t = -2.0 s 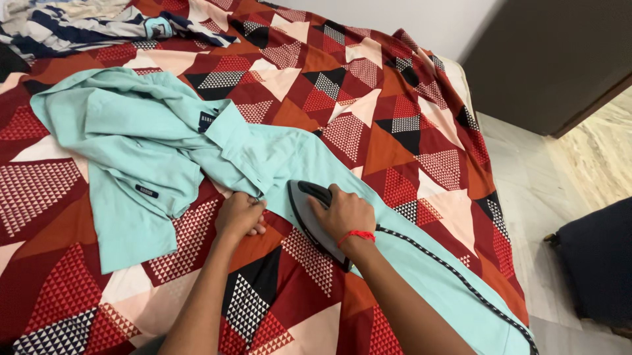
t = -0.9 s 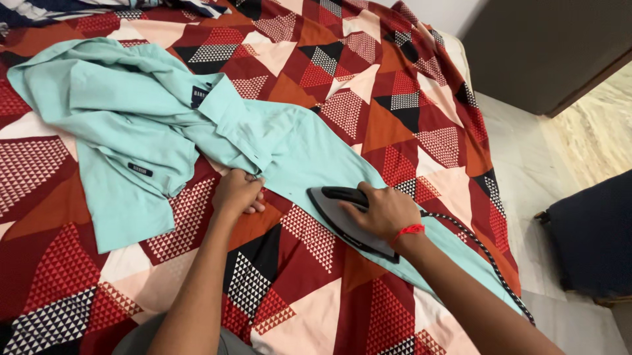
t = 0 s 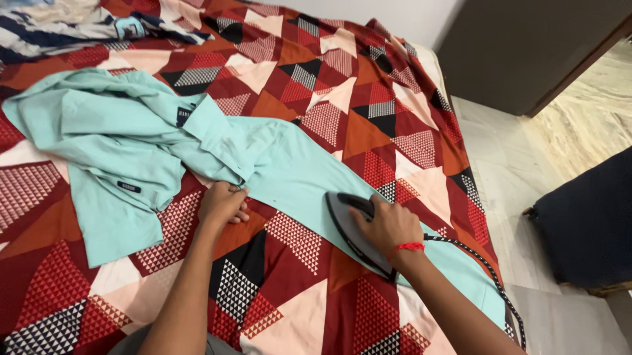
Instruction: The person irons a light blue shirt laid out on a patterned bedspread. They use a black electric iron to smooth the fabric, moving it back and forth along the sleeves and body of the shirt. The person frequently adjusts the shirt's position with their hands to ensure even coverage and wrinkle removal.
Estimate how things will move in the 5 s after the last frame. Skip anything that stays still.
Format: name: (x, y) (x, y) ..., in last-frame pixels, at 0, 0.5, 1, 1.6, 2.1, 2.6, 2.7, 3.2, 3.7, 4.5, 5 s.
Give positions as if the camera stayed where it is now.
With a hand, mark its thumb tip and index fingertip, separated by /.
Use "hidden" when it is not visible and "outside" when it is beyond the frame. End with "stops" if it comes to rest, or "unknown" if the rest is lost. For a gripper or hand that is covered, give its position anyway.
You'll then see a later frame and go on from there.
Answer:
black and grey electric iron: (358, 233) (353, 228) (353, 224) (343, 210) (335, 202) (328, 198) (326, 198) (327, 182) (313, 190) (317, 171) (342, 195)
left hand: (246, 189)/(241, 201) (248, 190)/(241, 205) (304, 217)/(276, 179) (307, 220)/(274, 175) (307, 218)/(274, 175) (306, 220)/(273, 176) (306, 221)/(273, 176) (307, 218)/(273, 176) (307, 222)/(269, 176) (311, 217)/(268, 175) (308, 222)/(268, 178)
right hand: (351, 211)/(375, 212) (344, 208)/(367, 206) (345, 203)/(369, 200) (335, 195)/(360, 192) (328, 184)/(355, 188) (320, 184)/(346, 184) (316, 188)/(342, 185) (320, 161)/(343, 167) (306, 179)/(332, 178) (311, 149)/(336, 153) (331, 174)/(354, 174)

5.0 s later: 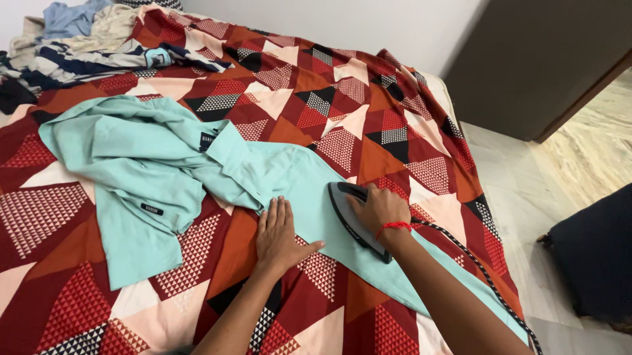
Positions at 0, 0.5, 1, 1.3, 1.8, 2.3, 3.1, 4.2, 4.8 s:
black and grey electric iron: (357, 219) (355, 200) (375, 221) (388, 232) (383, 230) (411, 254) (432, 266) (496, 310) (539, 334)
left hand: (323, 246)/(284, 200) (323, 242)/(285, 198) (325, 245)/(287, 199) (327, 245)/(289, 199) (324, 243)/(301, 202) (325, 241)/(311, 209) (327, 242)/(309, 209) (379, 287)/(379, 267) (379, 286)/(385, 271)
right hand: (347, 198)/(370, 198) (346, 181)/(371, 184) (364, 200)/(388, 198) (378, 213)/(401, 215) (374, 213)/(397, 214) (404, 235)/(423, 224) (419, 248)/(443, 247) (494, 292)/(508, 284) (538, 310)/(547, 311)

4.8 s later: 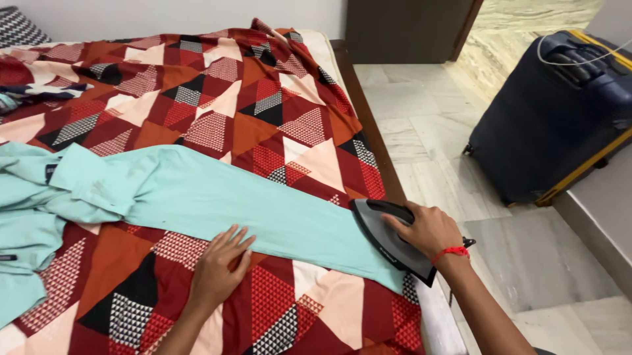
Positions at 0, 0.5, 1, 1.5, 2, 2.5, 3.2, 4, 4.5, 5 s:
black and grey electric iron: (393, 239) (431, 267) (400, 225) (315, 248) (347, 261) (314, 254) (297, 251) (258, 242) (235, 236) (216, 233)
left hand: (249, 251)/(253, 236) (249, 250)/(254, 235) (249, 252)/(254, 236) (245, 254)/(246, 234) (247, 254)/(245, 232) (242, 254)/(237, 232) (229, 242)/(221, 228) (229, 243)/(208, 227) (227, 243)/(203, 225) (225, 251)/(194, 226)
right hand: (383, 219)/(400, 217) (423, 247)/(440, 239) (398, 224)/(415, 206) (317, 242)/(312, 217) (347, 255)/(342, 228) (318, 244)/(316, 223) (300, 240)/(298, 221) (261, 232)/(260, 214) (236, 226)/(235, 207) (217, 222)/(212, 203)

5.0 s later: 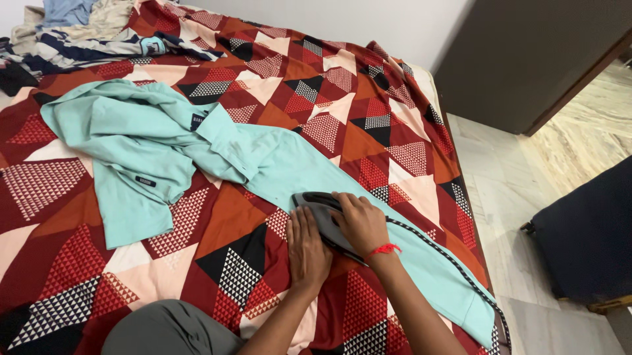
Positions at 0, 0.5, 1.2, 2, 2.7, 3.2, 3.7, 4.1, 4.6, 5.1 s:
black and grey electric iron: (330, 223) (319, 216) (384, 258) (458, 296) (463, 300) (502, 334) (515, 339) (524, 322) (497, 221) (428, 138)
left hand: (321, 241)/(305, 209) (315, 238)/(296, 207) (335, 232)/(314, 210) (383, 273)/(382, 251) stops
right hand: (333, 213)/(335, 195) (321, 208)/(322, 190) (388, 250)/(390, 230) (458, 293)/(468, 273) (458, 296)/(459, 270) (501, 334)/(510, 311) (518, 335)/(529, 314) (526, 325)/(538, 307) (501, 233)/(525, 223) (423, 151)/(440, 147)

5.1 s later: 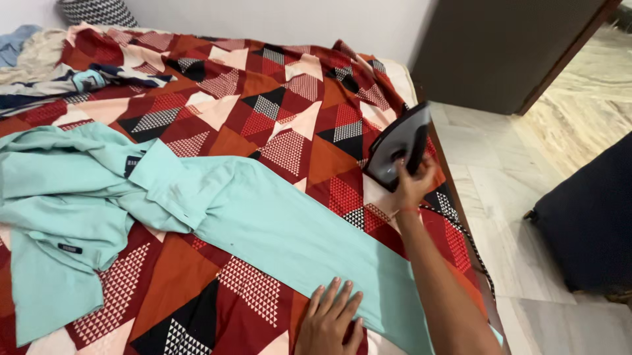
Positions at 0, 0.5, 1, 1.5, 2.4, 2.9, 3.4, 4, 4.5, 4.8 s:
black and grey electric iron: (400, 148) (398, 163) (397, 163) stops
light blue shirt: (136, 205) (136, 205) (136, 205) (136, 205) (136, 205) (131, 214) (117, 208) (119, 199) (127, 190) (127, 189)
left hand: (358, 322)/(357, 296) (359, 322)/(357, 295) (357, 322)/(356, 296) (356, 323)/(354, 298) (214, 239)/(218, 236) (206, 236)/(166, 220) (133, 203)/(131, 201) (166, 201)/(179, 188) (49, 182)/(60, 170) outside
right hand: (398, 161)/(416, 155) (383, 180)/(402, 175) (386, 200)/(414, 186) (403, 275)/(408, 262) outside/(436, 335) (444, 344)/(441, 326) (445, 323)/(440, 304) (422, 290)/(415, 276) (342, 175)/(339, 160) (289, 48)/(282, 44)

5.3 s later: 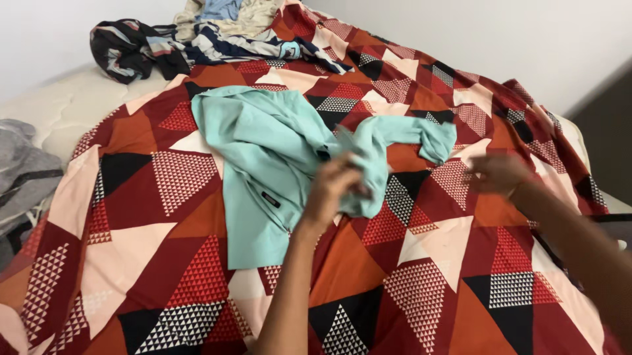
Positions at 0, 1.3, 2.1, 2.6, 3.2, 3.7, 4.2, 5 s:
light blue shirt: (296, 160) (331, 187) (312, 181) (369, 204) (375, 208) (376, 207) (387, 243) (378, 194)
left hand: (356, 174)/(369, 164) (306, 169)/(312, 172) (332, 180)/(349, 178) (345, 195)/(362, 195) (355, 217)/(366, 216) (313, 174)/(319, 174) (358, 271)/(346, 262) (367, 164)/(371, 162)
right hand: (464, 183)/(466, 169) (430, 260)/(416, 235) (308, 151)/(316, 142) (493, 301)/(502, 298) (462, 261)/(441, 242) outside outside outside

